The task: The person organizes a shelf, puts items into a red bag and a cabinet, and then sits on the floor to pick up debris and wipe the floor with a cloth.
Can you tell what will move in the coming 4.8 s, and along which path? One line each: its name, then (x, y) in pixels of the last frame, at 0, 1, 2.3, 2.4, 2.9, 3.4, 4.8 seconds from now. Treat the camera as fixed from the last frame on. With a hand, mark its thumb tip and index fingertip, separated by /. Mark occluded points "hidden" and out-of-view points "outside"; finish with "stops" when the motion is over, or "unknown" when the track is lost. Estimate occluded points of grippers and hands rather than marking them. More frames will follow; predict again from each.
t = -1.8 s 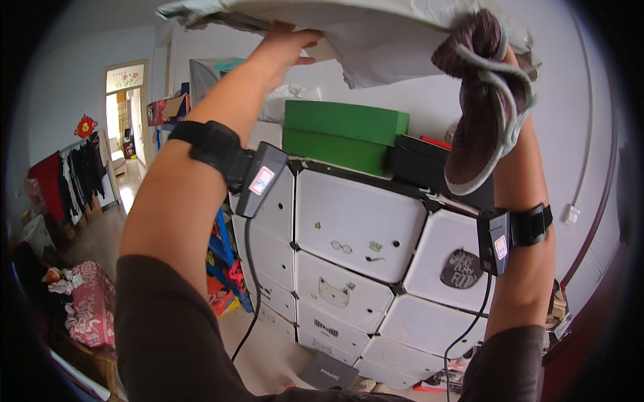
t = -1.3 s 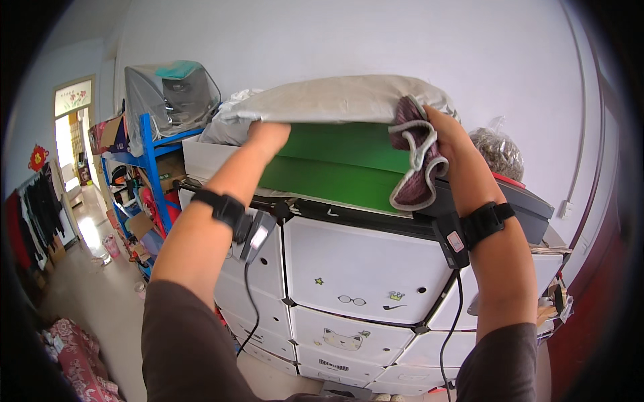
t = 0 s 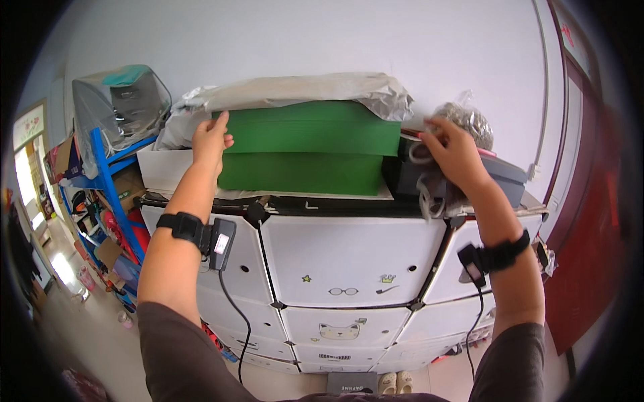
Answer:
purple cleaning cloth: (433, 179) (520, 393) (494, 299) (494, 299) (492, 303) (490, 306) (532, 260)
left hand: (227, 113)/(225, 122) (461, 382)/(460, 380) (487, 334)/(483, 334) (486, 340)/(480, 343) (493, 344)/(488, 346) (493, 339)/(488, 340) (514, 218)/(507, 221)
right hand: (426, 139)/(427, 127) (537, 380)/(529, 378) (495, 301)/(494, 297) (483, 309)/(481, 307) (515, 303)/(513, 303) (491, 318)/(486, 312) (532, 262)/(528, 255)

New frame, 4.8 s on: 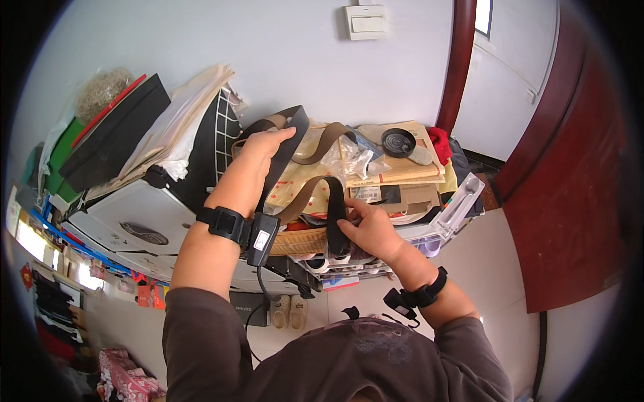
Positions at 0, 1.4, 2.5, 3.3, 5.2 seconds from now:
purple cleaning cloth: (353, 217) (346, 167) (351, 190) (360, 165) (437, 255)
black and tan leather belt: (297, 166) (236, 107) (316, 203) (324, 198) (333, 197)
clear plastic bag with red dots: (307, 176) (307, 176) (307, 176) (302, 138) (156, 118)
left hand: (293, 130)/(290, 135) outside (283, 219)/(305, 202) (291, 192)/(318, 154) (315, 192)/(327, 171)
right hand: (341, 224)/(345, 204) (306, 105)/(303, 105) (350, 176)/(333, 145) (331, 144)/(339, 136) (434, 193)/(430, 189)

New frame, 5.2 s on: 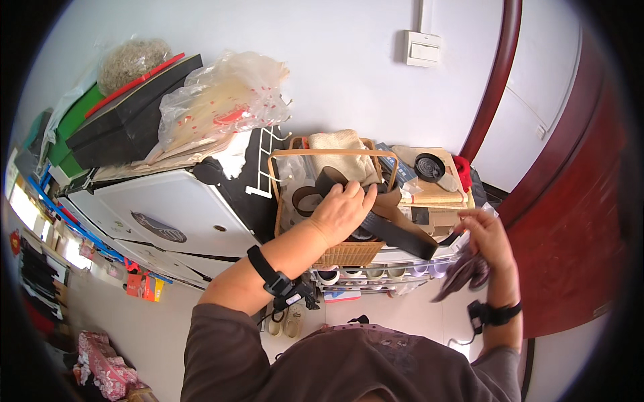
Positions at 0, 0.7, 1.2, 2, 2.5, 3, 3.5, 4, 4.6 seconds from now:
purple cleaning cloth: (463, 273) (450, 315) (410, 241) (398, 217) (409, 229) (407, 229) (320, 231) (291, 228) (267, 230)
black and tan leather belt: (377, 213) (373, 81) (451, 102) (324, 127) (368, 101) (408, 79) (327, 78) (340, 39) (205, 3)
left hand: (359, 206)/(372, 187) (381, 31)/(370, 31) (467, 68)/(466, 60) (320, 91)/(315, 87) unknown
right hand: (466, 218)/(461, 214) (463, 270)/(456, 268) (399, 205)/(405, 176) (381, 181)/(378, 169) (391, 184)/(389, 162) (392, 171)/(391, 166) (281, 203)/(285, 193) (239, 176)/(246, 178) (231, 177)/(237, 182)

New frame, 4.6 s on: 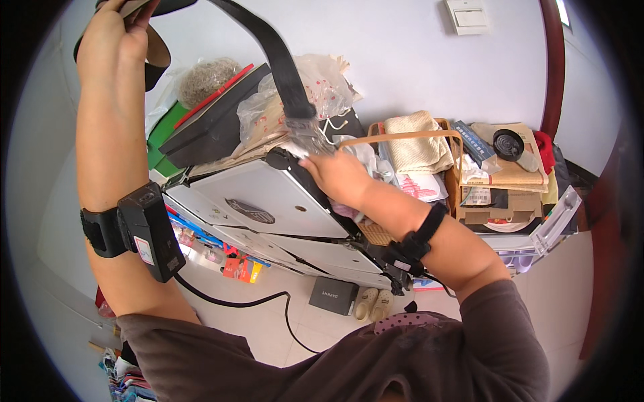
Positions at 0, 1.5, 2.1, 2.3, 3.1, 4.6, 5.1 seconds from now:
purple cleaning cloth: (344, 209) (341, 210) (454, 183) (459, 211) (456, 204) (512, 309) (456, 274)
black and tan leather belt: (247, 25) (208, 13) (374, 33) (379, 25) (390, 108) (385, 177) (385, 177)
left hand: outside (129, 1)/(129, 4) outside unknown
right hand: (309, 163)/(316, 167) (301, 164)/(312, 167) (436, 132)/(442, 112) (438, 184)/(445, 181) (443, 241)/(447, 234) (512, 271)/(512, 271) (457, 297)/(465, 266)

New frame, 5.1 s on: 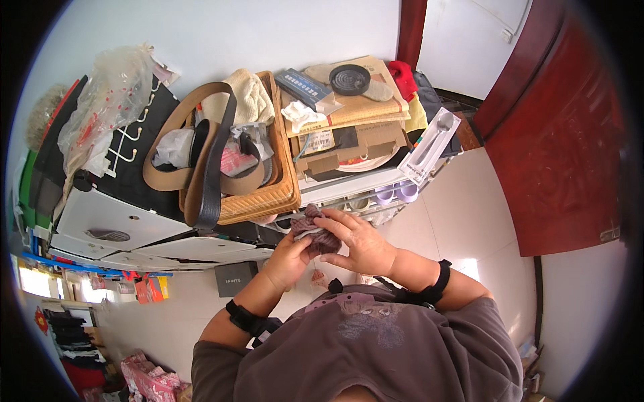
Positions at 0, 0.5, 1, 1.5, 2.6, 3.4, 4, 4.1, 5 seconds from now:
purple cleaning cloth: (316, 231) (408, 189) (318, 203) (321, 258) (300, 281) (290, 284) (286, 284) stops
spoon in white package: (431, 145) (431, 145) (431, 145) (431, 145) (345, 73) (311, 87) (306, 85) (305, 84) (301, 97)
crumpled white tissue: (301, 116) (301, 116) (301, 116) (301, 116) (301, 116) (301, 116) (301, 116) (301, 116) (324, 126)
left hand: (315, 243)/(323, 226) (295, 268)/(295, 256) (290, 277)/(290, 267) (303, 249)/(306, 237) (282, 259)/(294, 259) (272, 262)/(286, 264) (269, 264)/(281, 264) stops
right hand: (326, 256)/(318, 221) (410, 183)/(413, 175) (323, 212)/(319, 208) (372, 208)/(364, 204) (372, 104)/(372, 108) (341, 96)/(343, 96) (295, 116)/(290, 92) (293, 121)/(292, 107) (328, 124)/(320, 120)

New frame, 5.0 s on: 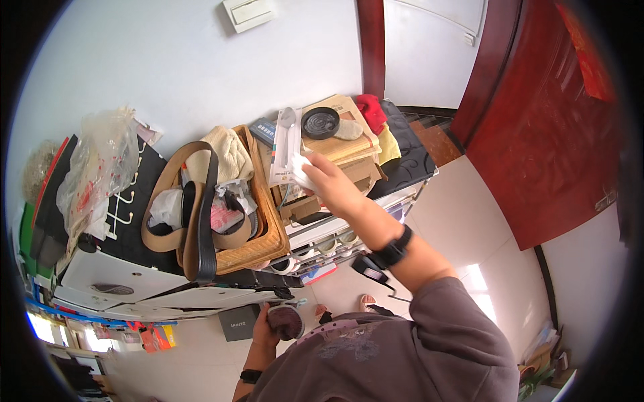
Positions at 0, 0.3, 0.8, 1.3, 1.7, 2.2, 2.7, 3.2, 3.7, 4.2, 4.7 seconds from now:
purple cleaning cloth: (285, 322) (283, 335) (294, 351) (271, 392) outside (199, 372) (227, 298) (221, 393) (216, 347) (205, 279) (213, 251)
crumpled white tissue: (303, 173) (384, 231) hidden hidden hidden (230, 386) (209, 373) hidden hidden hidden hidden
plain white cabinet door: (186, 299) (186, 299) (186, 299) (186, 299) (186, 299) (186, 299) (193, 297) (178, 343) (165, 348) stops
left hand: (266, 304)/(280, 303) (259, 323)/(271, 318) (269, 341)/(281, 337) outside/(263, 391) outside/(241, 401) (210, 383)/(219, 375) (201, 365)/(201, 359) (200, 382)/(187, 368) (174, 384)/(167, 377) (166, 387)/(157, 381) (162, 385)/(154, 379)
right hand: (306, 170)/(299, 167) (377, 221)/(373, 219) (349, 297)/(351, 297) (278, 399)/(262, 386) outside (208, 373)/(190, 366) (229, 297)/(220, 281) (224, 393)/(211, 378) (204, 331)/(212, 337) (187, 268)/(187, 250) (201, 237)/(200, 226)

